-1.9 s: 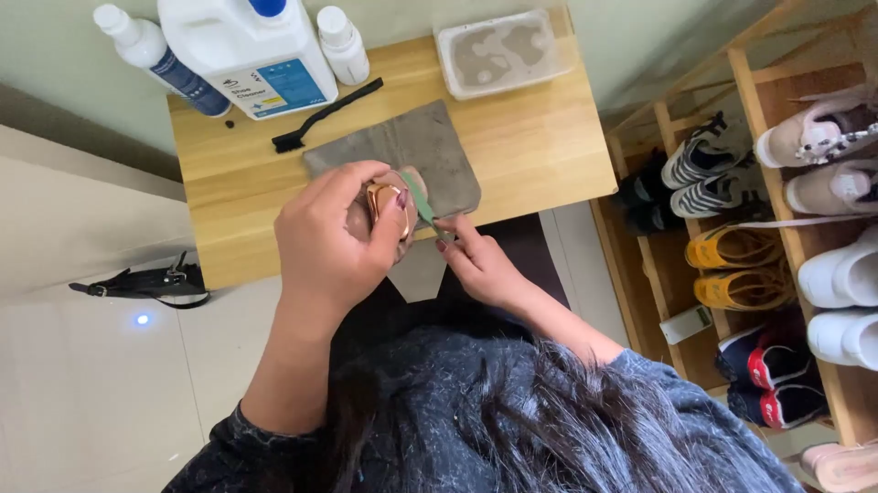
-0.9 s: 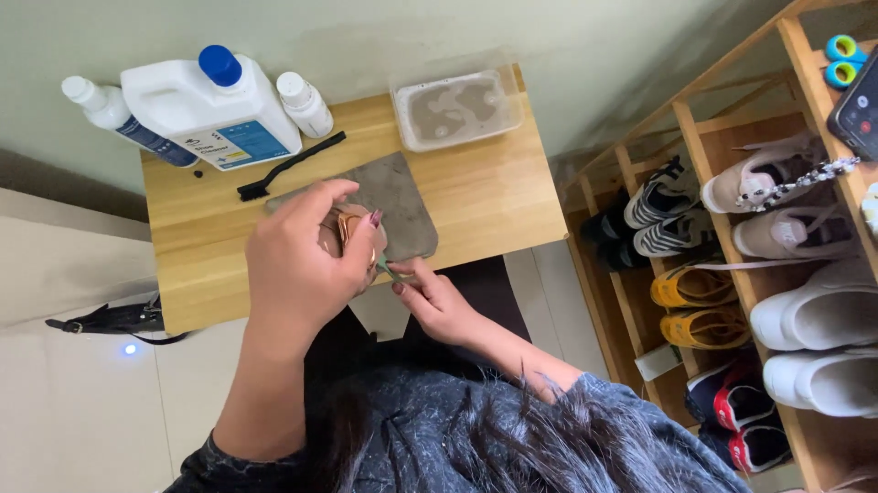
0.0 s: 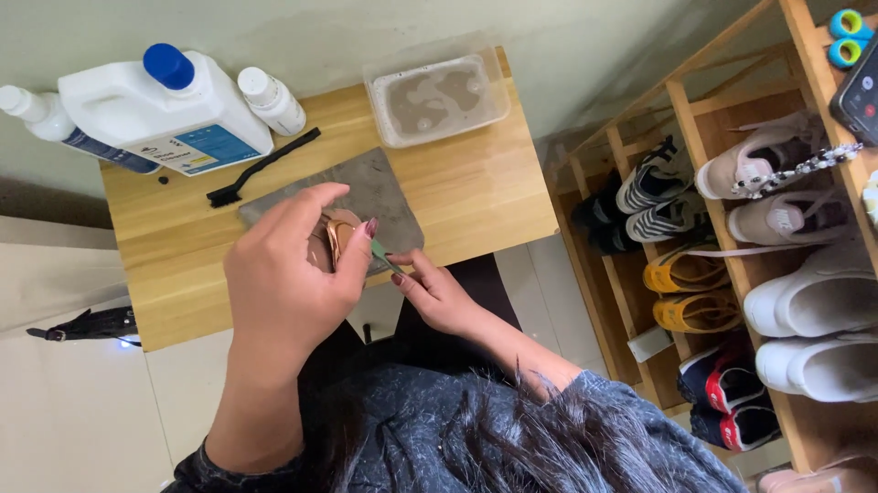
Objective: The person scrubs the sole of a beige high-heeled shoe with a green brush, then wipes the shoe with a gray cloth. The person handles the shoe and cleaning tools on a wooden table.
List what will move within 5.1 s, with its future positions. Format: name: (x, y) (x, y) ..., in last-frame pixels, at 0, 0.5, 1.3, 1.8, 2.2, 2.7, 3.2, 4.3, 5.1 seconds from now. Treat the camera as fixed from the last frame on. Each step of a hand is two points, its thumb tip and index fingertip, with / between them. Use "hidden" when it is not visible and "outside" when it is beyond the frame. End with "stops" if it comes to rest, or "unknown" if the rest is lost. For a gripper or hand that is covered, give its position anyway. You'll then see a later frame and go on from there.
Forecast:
beige high-heeled shoe with gold buckle: (336, 241) (338, 236) (344, 218) (345, 214) (356, 208) (355, 208) (355, 197) (337, 194) (271, 275)
green brush with white bristles: (384, 257) (376, 243) (383, 248) (379, 243) (387, 238) (385, 238) (386, 233) (381, 228) (343, 237)
left hand: (362, 225)/(347, 193) (357, 219)/(340, 184) (372, 205)/(354, 169) (370, 199)/(352, 162) (386, 196)/(368, 160) (379, 190)/(361, 151) (379, 181)/(359, 143) (358, 184)/(341, 150) (278, 264)/(273, 237)
right hand: (396, 278)/(389, 265) (397, 271)/(388, 259) (402, 269)/(395, 262) (402, 269)/(390, 257) (405, 262)/(396, 254) (409, 265)/(399, 255) (410, 260)/(400, 253) (403, 254)/(395, 249) (371, 273)/(365, 260)

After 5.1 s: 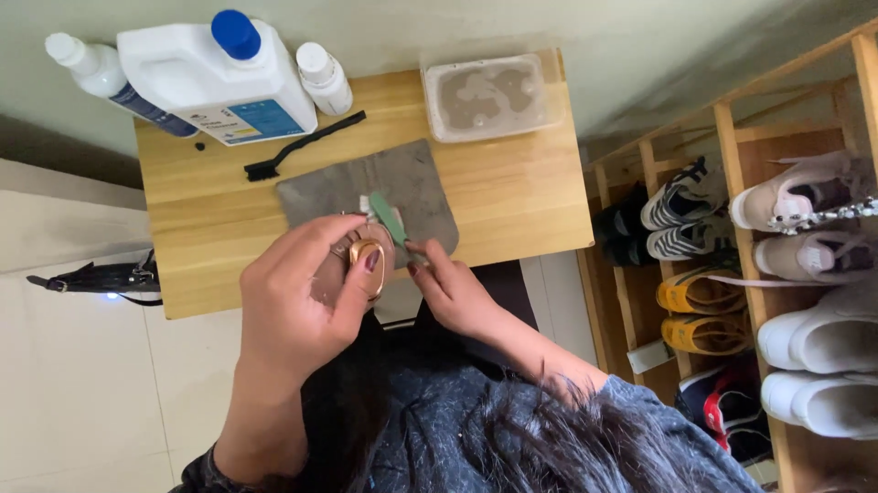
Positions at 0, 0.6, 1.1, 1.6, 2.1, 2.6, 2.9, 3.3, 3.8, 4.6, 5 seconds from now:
beige high-heeled shoe with gold buckle: (357, 263) (345, 271) (348, 276) (345, 271) (344, 271) (337, 274) (324, 274) stops
green brush with white bristles: (392, 226) (393, 227) (402, 221) (394, 224) (389, 224) (399, 223) (385, 250) (401, 240) (380, 256) (404, 224) (387, 240)
left hand: (366, 252)/(363, 224) (365, 260)/(357, 230) (343, 261)/(342, 240) (343, 258)/(345, 236) (336, 253)/(341, 232) (318, 261)/(321, 246) (300, 259)/(300, 245) (299, 258)/(300, 244) (308, 260)/(307, 246) (319, 266)/(314, 245) (319, 264)/(313, 246)
right hand: (417, 266)/(410, 251) (413, 272)/(402, 257) (421, 262)/(412, 246) (421, 267)/(411, 247) (416, 267)/(405, 251) (418, 266)/(412, 251) (412, 291)/(411, 283) (422, 286)/(416, 268) (395, 304)/(393, 290) (423, 272)/(415, 253) (400, 287)/(400, 271)

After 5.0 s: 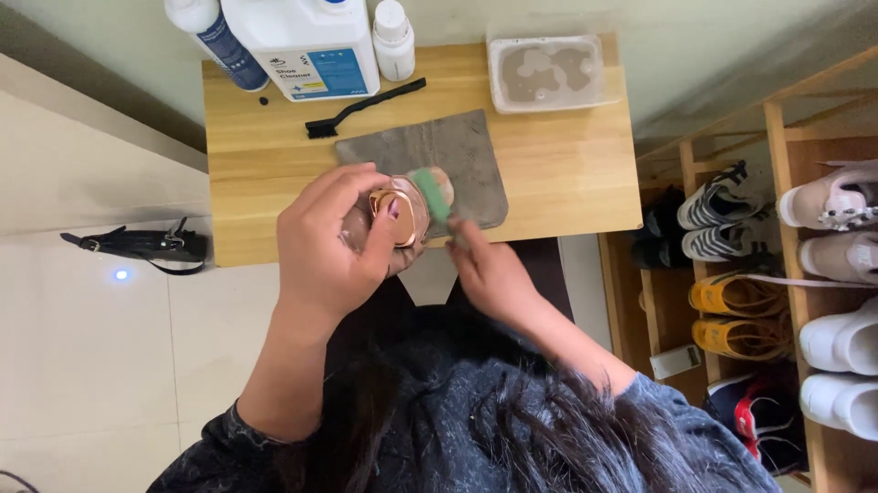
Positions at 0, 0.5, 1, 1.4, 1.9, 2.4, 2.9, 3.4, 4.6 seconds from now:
beige high-heeled shoe with gold buckle: (398, 218) (392, 213) (404, 212) (401, 212) (404, 209) (412, 206) (400, 205) (389, 207) (398, 210)
green brush with white bristles: (438, 204) (450, 189) (429, 207) (440, 206) (447, 196) (462, 197) (435, 213) (448, 192) (452, 193)
left hand: (393, 202)/(387, 186) (378, 195)/(379, 181) (396, 195)/(393, 180) (392, 194)/(390, 179) (397, 193)/(399, 173) (404, 190)/(405, 170) (391, 184)/(390, 168) (376, 189)/(378, 173) (388, 188)/(389, 174)
right hand: (449, 251)/(448, 237) (460, 236)/(463, 229) (440, 258)/(442, 248) (451, 254)/(455, 249) (458, 243)/(457, 227) (470, 239)/(469, 224) (446, 264)/(449, 238) (460, 237)/(463, 227) (462, 237)/(465, 230)

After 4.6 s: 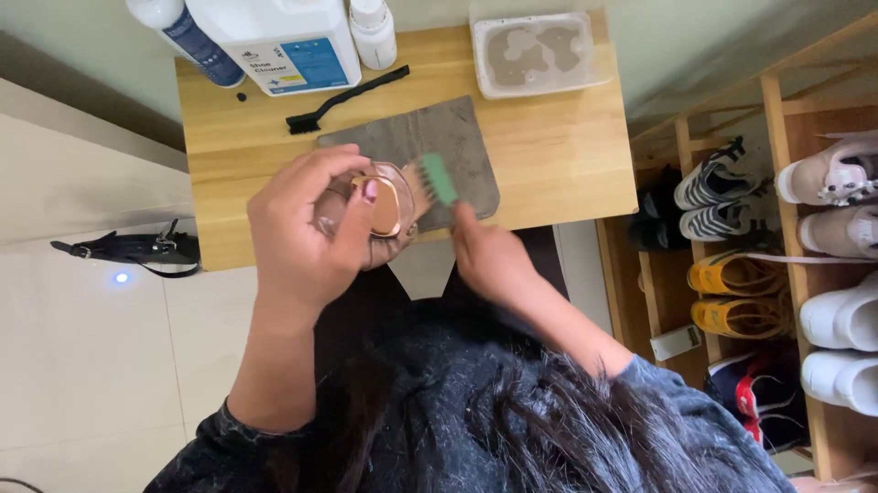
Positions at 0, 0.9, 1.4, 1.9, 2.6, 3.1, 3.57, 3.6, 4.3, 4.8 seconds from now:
green brush with white bristles: (442, 185) (447, 187) (430, 198) (425, 199) (430, 206) (445, 195) (434, 202) (435, 206) (427, 199) (458, 176)
left hand: (367, 186)/(368, 171) (373, 191)/(369, 174) (368, 195)/(366, 177) (362, 199)/(364, 177) (368, 196)/(366, 177) (371, 205)/(356, 129) (384, 200)/(368, 128) (385, 200)/(371, 128) (341, 202)/(345, 110) (370, 175)/(336, 124)
right hand: (454, 230)/(456, 222) (460, 229)/(461, 218) (448, 244)/(446, 225) (443, 246)/(439, 227) (447, 253)/(442, 236) (469, 251)/(458, 229) (458, 263)/(454, 240) (454, 267)/(452, 244) (452, 257)/(444, 233) (475, 225)/(471, 210)

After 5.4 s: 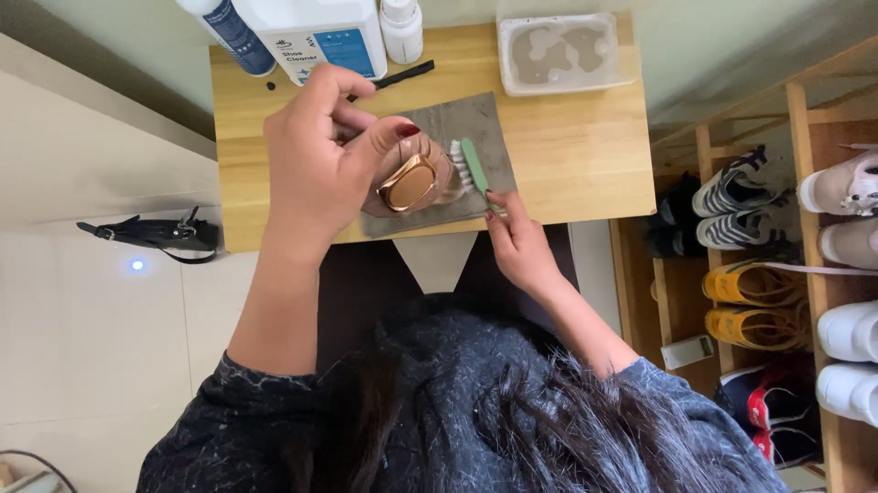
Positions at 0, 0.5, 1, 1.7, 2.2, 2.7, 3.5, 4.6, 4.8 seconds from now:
beige high-heeled shoe with gold buckle: (402, 171) (417, 159) (422, 156) (416, 168) (411, 170) (398, 164) (389, 166) (400, 178) (403, 176)
green brush with white bristles: (473, 173) (495, 185) (486, 177) (450, 171) (450, 185) (442, 191) (442, 210) (452, 206) (450, 220)
left hand: (414, 120)/(371, 100) (403, 87)/(369, 77) (426, 136)/(410, 115) (372, 137)/(395, 61) (372, 119)/(396, 65) (338, 107)/(364, 71) (318, 113)/(349, 87) (358, 138)/(379, 113) (374, 143)/(388, 107)
right hand: (491, 215)/(485, 200) (514, 218)/(508, 212) (510, 232)/(502, 214) (473, 226)/(463, 211) (475, 239)/(466, 218) (460, 250)/(456, 220) (462, 261)/(455, 236) (473, 258)/(468, 234) (472, 275)/(469, 249)

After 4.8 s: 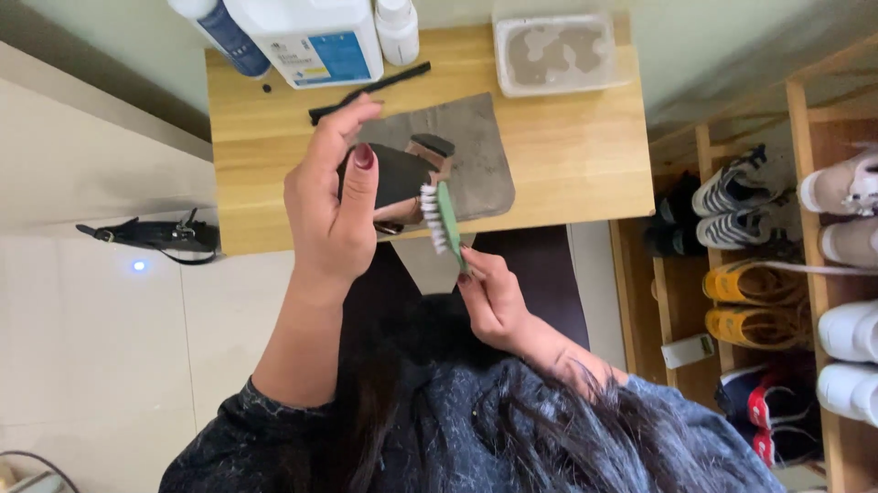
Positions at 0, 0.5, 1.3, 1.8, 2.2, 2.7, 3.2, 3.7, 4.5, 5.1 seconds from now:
beige high-heeled shoe with gold buckle: (395, 182) (412, 178) (418, 179) (412, 177) (403, 178) (392, 175) (383, 177) (381, 178) (438, 181) (449, 185)
green brush with white bristles: (446, 223) (458, 194) (437, 201) (451, 191) (450, 187) (447, 184) (440, 193) (439, 203) (477, 195) (475, 180)
left hand: (364, 150)/(380, 113) (377, 151)/(351, 68) (380, 149)/(351, 70) (361, 138)/(347, 69) (345, 139)/(350, 84) (336, 138)/(351, 87) (329, 157)/(352, 110) (329, 161)/(365, 122) (429, 179)/(399, 100) (448, 171)/(403, 85)
right hand: (469, 278)/(465, 252) (473, 258)/(474, 229) (458, 266)/(449, 227) (474, 255)/(471, 222) (464, 242)/(461, 214) (469, 239)/(463, 209) (466, 243)/(456, 216) (470, 252)/(457, 232) (501, 260)/(494, 235) (491, 243)/(489, 216)

